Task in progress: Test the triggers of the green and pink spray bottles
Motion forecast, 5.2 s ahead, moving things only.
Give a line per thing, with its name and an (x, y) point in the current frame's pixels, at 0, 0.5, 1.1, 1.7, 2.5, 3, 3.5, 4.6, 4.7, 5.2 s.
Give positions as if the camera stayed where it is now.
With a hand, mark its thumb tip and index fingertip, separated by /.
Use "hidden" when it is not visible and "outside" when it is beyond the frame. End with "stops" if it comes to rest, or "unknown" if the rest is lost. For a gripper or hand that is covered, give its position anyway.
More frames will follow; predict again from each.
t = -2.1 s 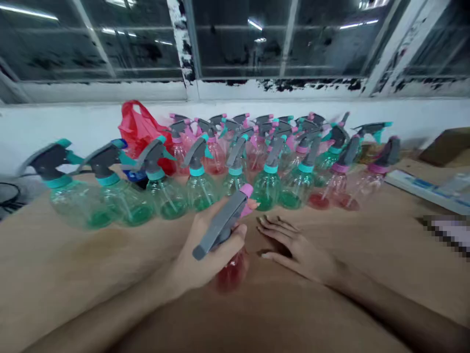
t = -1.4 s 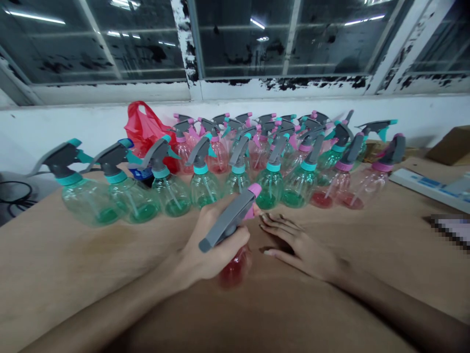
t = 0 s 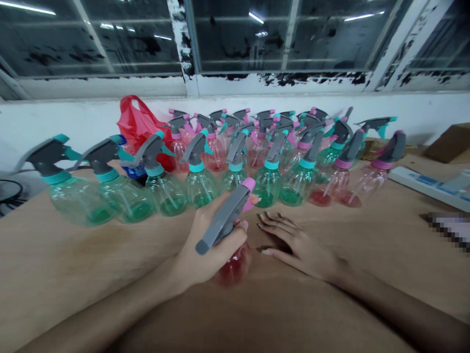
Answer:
left hand: (242, 222)/(251, 215) (244, 221)/(253, 214) (239, 226)/(247, 226) (241, 221)/(247, 220) (243, 221)/(252, 215) (242, 220)/(253, 209) unknown

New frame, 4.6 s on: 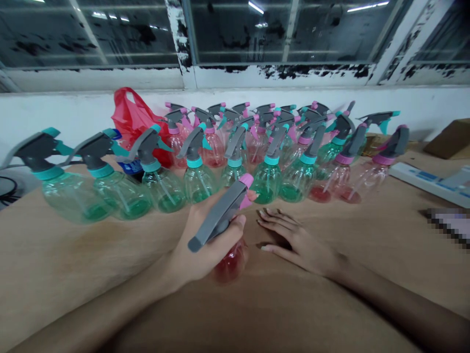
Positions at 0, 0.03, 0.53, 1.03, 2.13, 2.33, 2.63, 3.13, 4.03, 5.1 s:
pink spray bottle: (228, 239) (228, 239) (228, 240) (228, 237) (333, 234) (394, 223) (427, 207) (407, 170) (409, 177) (409, 177)
green spray bottle: (66, 190) (66, 190) (66, 190) (66, 190) (66, 190) hidden hidden hidden hidden (45, 206)
left hand: (242, 216)/(253, 202) (242, 216)/(253, 201) (239, 218)/(245, 217) (243, 214)/(248, 192) (366, 204)/(362, 187) (456, 209)/(425, 181) (393, 229)/(385, 199) (357, 229)/(372, 216) (348, 208)/(354, 197) (69, 206)/(53, 189)
right hand: (267, 250)/(257, 222) (267, 250)/(257, 222) (267, 249)/(257, 222) (267, 250)/(257, 222) (312, 270)/(312, 219) (355, 248)/(359, 213) (410, 215)/(427, 195) (395, 177)/(408, 164) (399, 205)/(391, 189) (84, 266)/(90, 252)

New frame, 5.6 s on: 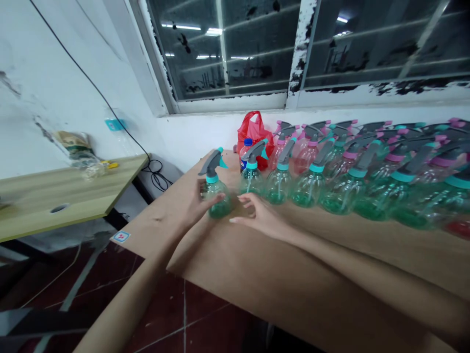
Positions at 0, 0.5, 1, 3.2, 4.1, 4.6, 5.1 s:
green spray bottle: (215, 191) (273, 222) (389, 238) (403, 205) stops
right hand: (234, 220)/(238, 199) (263, 250)/(267, 210) (342, 274)/(341, 215) (393, 258)/(374, 230) stops

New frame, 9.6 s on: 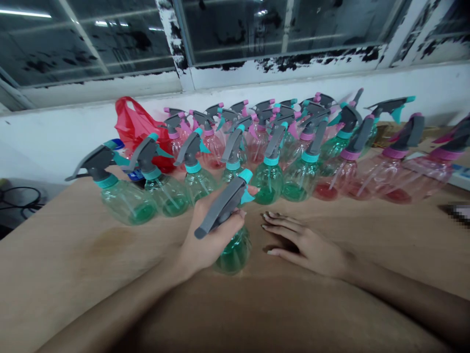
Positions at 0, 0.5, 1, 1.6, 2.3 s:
left hand: (242, 211)/(254, 194) (243, 210)/(256, 192) (243, 210)/(254, 199) (241, 212)/(250, 204) (241, 209)/(245, 213)

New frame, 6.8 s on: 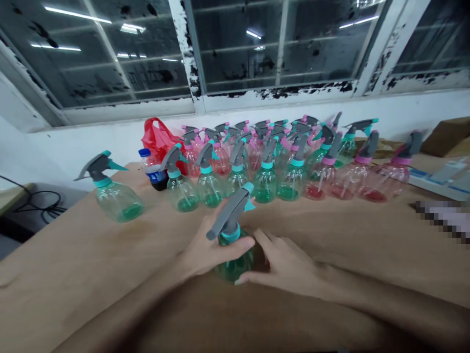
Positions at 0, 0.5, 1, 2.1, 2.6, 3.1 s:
green spray bottle: (233, 245) (228, 233) (232, 217) stops
left hand: (247, 241)/(249, 202) (240, 214)/(251, 191) (243, 204)/(250, 177) (240, 205)/(248, 188) (243, 200)/(248, 183) (243, 200)/(248, 182)
right hand: (241, 280)/(248, 243) (241, 273)/(238, 227) (265, 241)/(259, 217) stops

